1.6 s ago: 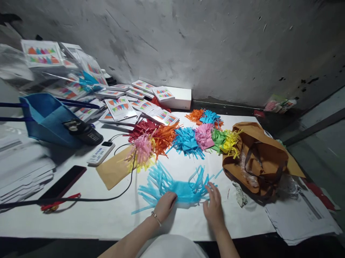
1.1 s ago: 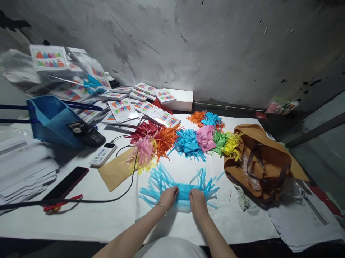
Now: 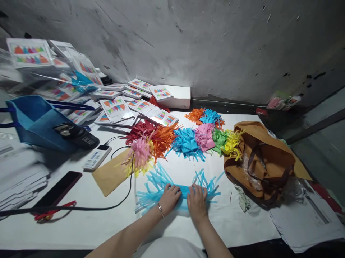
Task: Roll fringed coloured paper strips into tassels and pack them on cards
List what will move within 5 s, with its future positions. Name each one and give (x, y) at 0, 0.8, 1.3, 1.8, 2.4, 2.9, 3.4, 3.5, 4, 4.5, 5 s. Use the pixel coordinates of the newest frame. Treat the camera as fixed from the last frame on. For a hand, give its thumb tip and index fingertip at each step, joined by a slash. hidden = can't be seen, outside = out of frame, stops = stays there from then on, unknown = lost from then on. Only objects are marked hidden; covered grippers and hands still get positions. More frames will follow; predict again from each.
left hand: (179, 197)/(182, 196) (178, 188)/(176, 191) (177, 193)/(180, 193) (177, 193)/(179, 195) (176, 195)/(179, 196) (177, 190)/(177, 191) (178, 193)/(180, 194) (178, 193)/(180, 193) (176, 193)/(177, 195) (181, 193)/(182, 197) (182, 193)/(181, 198)
right hand: (189, 193)/(188, 188) (195, 190)/(193, 189) (186, 194)/(185, 194) (187, 194)/(186, 196) (188, 196)/(186, 197) (190, 192)/(187, 193) (182, 194)/(181, 195) (183, 193)/(181, 194) (192, 196)/(189, 198) (193, 192)/(190, 193) (188, 194)/(185, 195)

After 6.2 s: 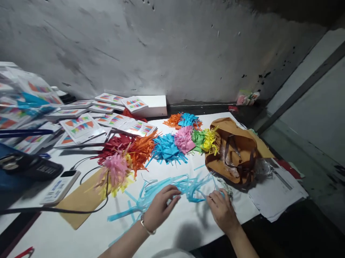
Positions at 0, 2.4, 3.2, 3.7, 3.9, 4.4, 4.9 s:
light blue fringed paper tassel: (201, 192) (212, 199) (199, 206) (184, 216) (180, 218) (175, 221) (175, 216)
left hand: (178, 196)/(182, 195) (223, 162)/(219, 164) (196, 195)/(194, 191) (173, 214)/(174, 220) (169, 217)/(169, 226) (163, 217)/(164, 225) (165, 209)/(165, 218)
right hand: (213, 202)/(205, 198) (222, 186)/(217, 191) (201, 199)/(196, 201) (180, 218)/(177, 226) (175, 224)/(172, 234) (169, 223)/(165, 230) (167, 219)/(167, 211)

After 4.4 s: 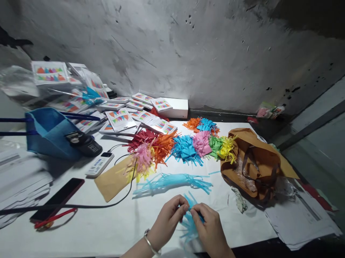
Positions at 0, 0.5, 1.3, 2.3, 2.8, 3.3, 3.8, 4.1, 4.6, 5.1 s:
light blue fringed paper tassel: (191, 216) (190, 212) (191, 215) (156, 149) (148, 150) stops
light blue fringed paper tassel: (172, 181) (172, 181) (172, 181) (169, 181) (178, 194) (176, 197) (173, 197) (176, 197) stops
left hand: (189, 205)/(188, 213) (190, 199)/(187, 207) (191, 202)/(188, 206) (144, 154)/(142, 155) (172, 201)/(175, 203) (169, 199)/(171, 201) (162, 197)/(158, 188) (169, 198)/(171, 195) (168, 190)/(167, 191) (170, 199)/(173, 196)
right hand: (193, 212)/(189, 218) (191, 209)/(191, 202) (195, 206)/(190, 208) (177, 176)/(175, 167) (182, 199)/(178, 200) (181, 196)/(181, 200) (181, 199)/(180, 201) (181, 195)/(180, 198) (181, 190)/(180, 189) (178, 197)/(177, 198)

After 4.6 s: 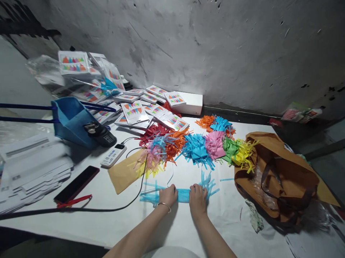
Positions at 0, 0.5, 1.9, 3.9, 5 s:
light blue fringed paper tassel: (183, 195) (183, 197) (180, 199) (185, 200) (188, 211)
left hand: (176, 190)/(175, 191) (178, 201)/(181, 198) (177, 201)/(178, 203) (179, 200)/(181, 202) (191, 211)/(188, 215)
right hand: (190, 193)/(189, 191) (186, 201)/(185, 201) (185, 201)/(184, 202) (193, 199)/(188, 200) (194, 210)/(188, 208)

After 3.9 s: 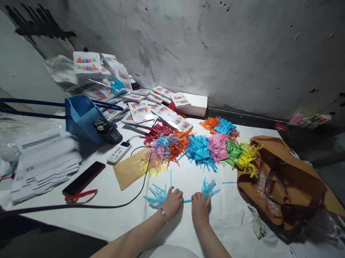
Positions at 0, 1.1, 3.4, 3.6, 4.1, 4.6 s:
light blue fringed paper tassel: (187, 201) (190, 211) (235, 221) (234, 224) (223, 230) (197, 225)
left hand: (181, 200)/(183, 202) (194, 212)/(190, 215) (266, 194)/(258, 195) (260, 196)/(255, 196) (229, 202)/(225, 206) (195, 214)/(194, 221)
right hand: (195, 199)/(190, 200) (196, 211)/(191, 208) (244, 220)/(233, 223) (243, 220)/(232, 222) (229, 225)/(222, 231) (201, 222)/(195, 228)

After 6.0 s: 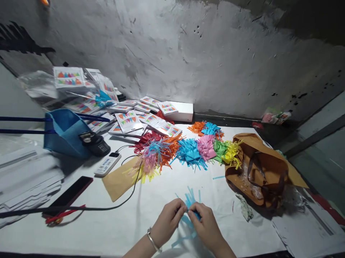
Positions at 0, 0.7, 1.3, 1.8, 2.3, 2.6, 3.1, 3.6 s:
light blue fringed paper tassel: (189, 214) (188, 211) (184, 212) (183, 217) (163, 167) (157, 151) stops
left hand: (188, 205)/(185, 217) (187, 205)/(184, 213) (179, 211)/(179, 215) (181, 207)/(180, 212) unknown
right hand: (189, 211)/(188, 219) (191, 210)/(190, 217) (187, 214)/(186, 221) (184, 212)/(183, 220) (212, 194)/(210, 190) (240, 202)/(241, 198) (229, 185)/(228, 186) (209, 156)/(208, 154)

